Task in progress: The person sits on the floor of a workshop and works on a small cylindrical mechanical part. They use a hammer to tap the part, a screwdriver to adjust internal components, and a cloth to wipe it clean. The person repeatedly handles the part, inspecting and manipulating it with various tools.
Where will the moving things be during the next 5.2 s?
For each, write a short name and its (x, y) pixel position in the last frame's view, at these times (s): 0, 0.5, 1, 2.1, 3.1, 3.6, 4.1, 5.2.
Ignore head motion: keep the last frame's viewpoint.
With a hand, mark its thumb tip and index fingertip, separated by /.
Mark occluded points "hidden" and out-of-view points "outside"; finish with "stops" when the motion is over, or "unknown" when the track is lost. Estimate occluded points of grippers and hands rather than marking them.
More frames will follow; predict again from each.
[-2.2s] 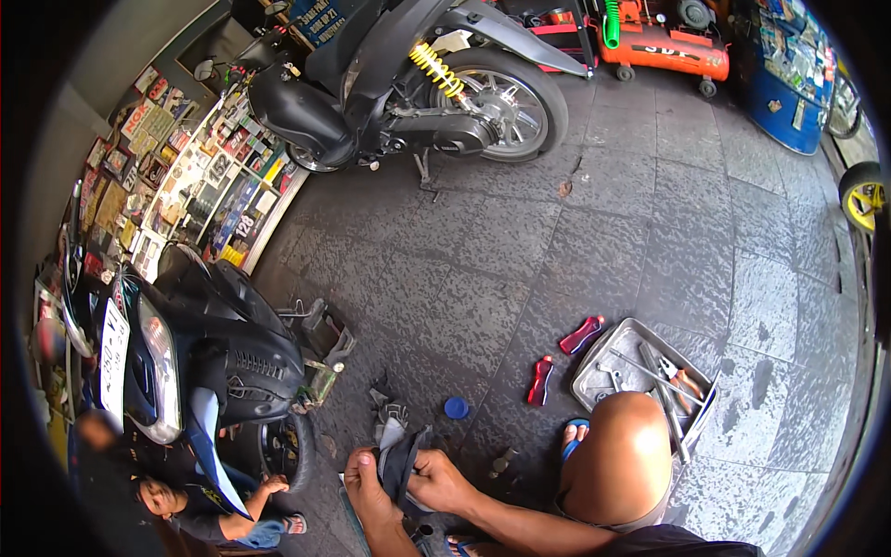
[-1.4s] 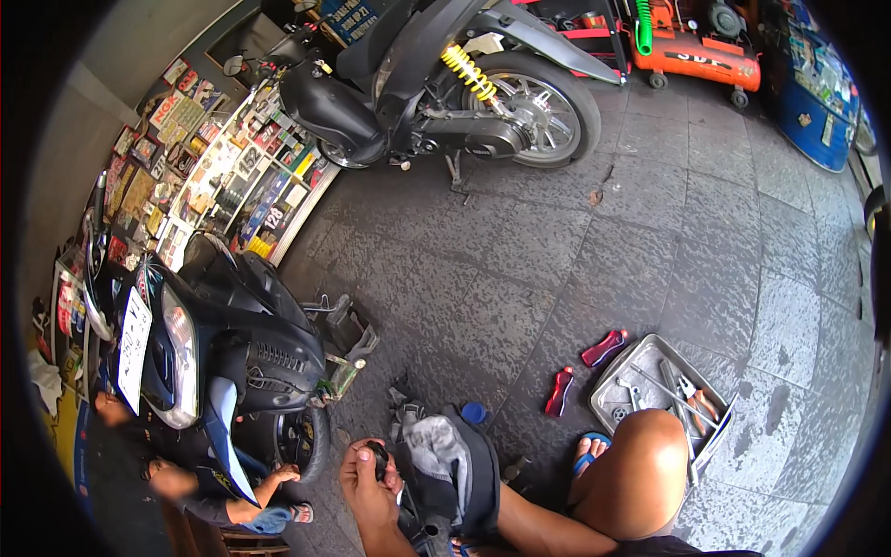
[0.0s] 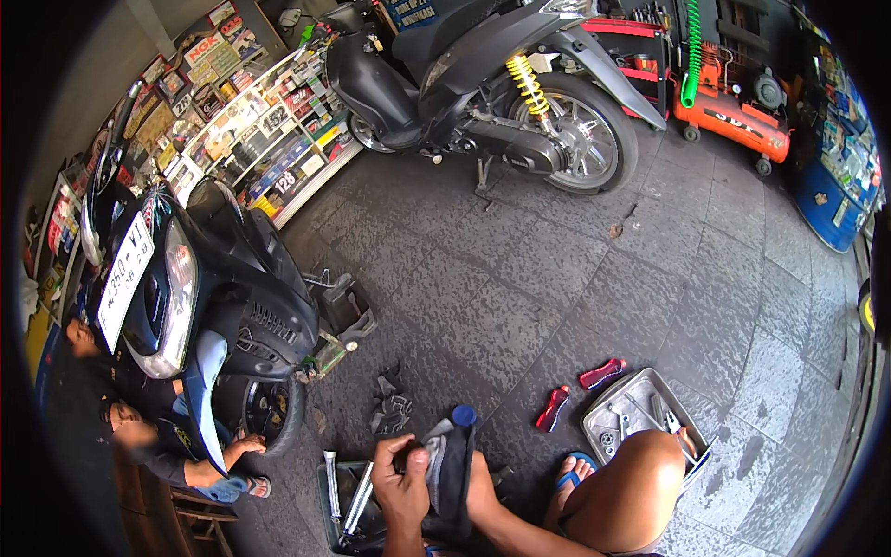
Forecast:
small black cylindrical ring part: (404, 454) hidden hidden (420, 461) (432, 473) (404, 466) (422, 469) hidden
black and grey cloth: (447, 473) (442, 465) (446, 466) (491, 470) (471, 461) (473, 491) (462, 503) (502, 446)
left hand: (422, 449)/(412, 440) (400, 442)/(411, 456) (405, 448)/(418, 459) (414, 475)/(419, 442) (422, 469)/(444, 468) (382, 472)/(414, 452) (402, 471)/(419, 450) (488, 477)/(482, 463)
right hand: (444, 457)/(429, 461) (430, 474)/(424, 465) (446, 457)/(427, 464) (451, 462)/(449, 457) (474, 454)/(467, 442) (470, 458)/(453, 460) (441, 485)/(431, 480) (499, 423)/(498, 427)

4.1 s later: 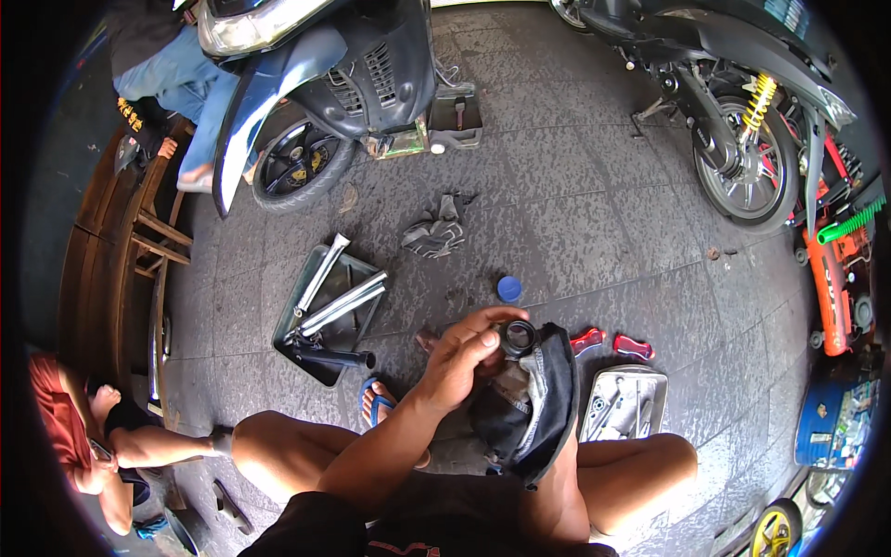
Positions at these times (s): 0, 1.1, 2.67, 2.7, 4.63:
small black cylindrical ring part: (517, 337) hidden (528, 355) (530, 358) (521, 313)
black and grey cloth: (529, 400) (559, 354) (548, 327) (549, 327) hidden
left hand: (494, 327)/(522, 313) (548, 381)/(551, 362) (525, 357)/(542, 359) (529, 363)/(544, 363) (490, 304)/(510, 317)
right hand: (525, 368)/(505, 352) (573, 330)/(568, 333) (542, 329)/(552, 333) (548, 324)/(558, 333) (609, 456)/(614, 456)

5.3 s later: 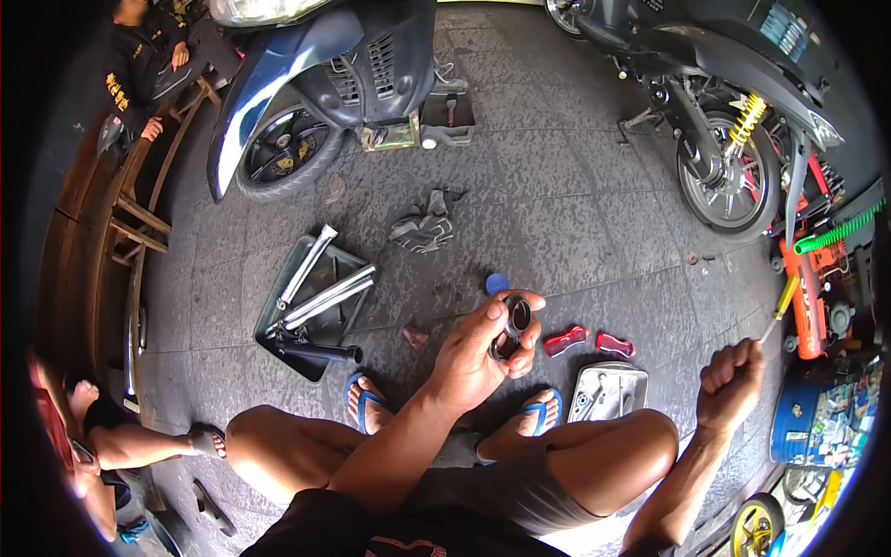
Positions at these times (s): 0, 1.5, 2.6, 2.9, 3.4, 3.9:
small black cylindrical ring part: (514, 320) (513, 341) (514, 352) (512, 351) (514, 355) (521, 355)
yellow-handled screwdriver: (778, 311) (640, 401) (665, 363) (659, 358) (646, 334) (647, 333)
left hand: (490, 305)/(536, 302) (480, 316)/(523, 342) (490, 360)/(537, 332) (492, 367)/(531, 327) (517, 387)/(523, 327) (535, 385)/(523, 333)
right hand: (756, 338)/(735, 358) (544, 348)/(550, 339) (549, 363)/(553, 353) (545, 361)/(549, 354) (559, 351)/(552, 353) (569, 348)/(557, 347)

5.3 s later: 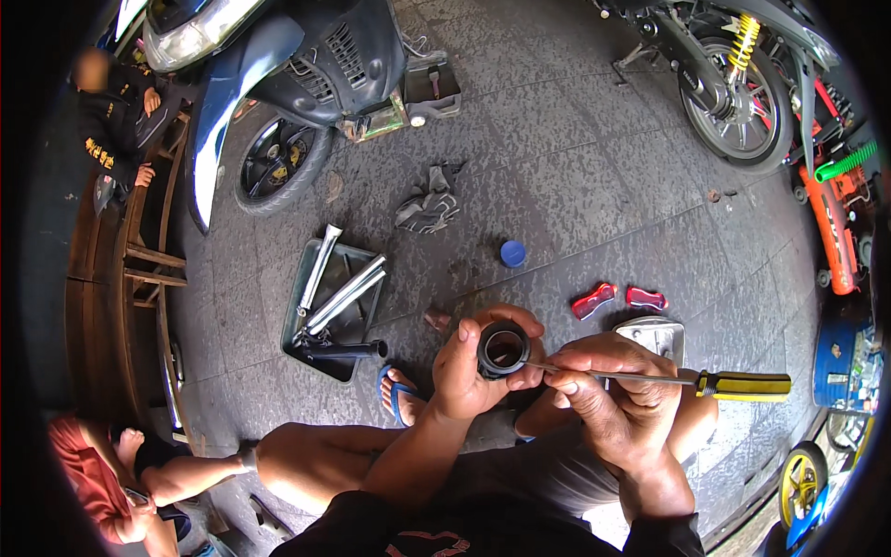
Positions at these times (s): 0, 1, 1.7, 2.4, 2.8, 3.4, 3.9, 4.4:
small black cylindrical ring part: (503, 348) (539, 348) (521, 332) hidden hidden hidden hidden hidden
yellow-handled screwdriver: (693, 382) (665, 410) (693, 364) (744, 307) (665, 349) stops
left hand: (453, 321)/(534, 326) (511, 343)/(551, 307) (519, 329)/(535, 321) (454, 306)/(451, 316) (454, 316)/(438, 319) (479, 321)/(450, 313) (493, 291)/(466, 284) (529, 259)/(501, 240)
right hand: (556, 383)/(562, 358) (545, 358)/(567, 341) (590, 323)/(585, 310) (699, 348)/(699, 353) (624, 427)/(633, 426) (590, 433)/(622, 414) (611, 432)/(632, 416) (616, 436)/(627, 423)

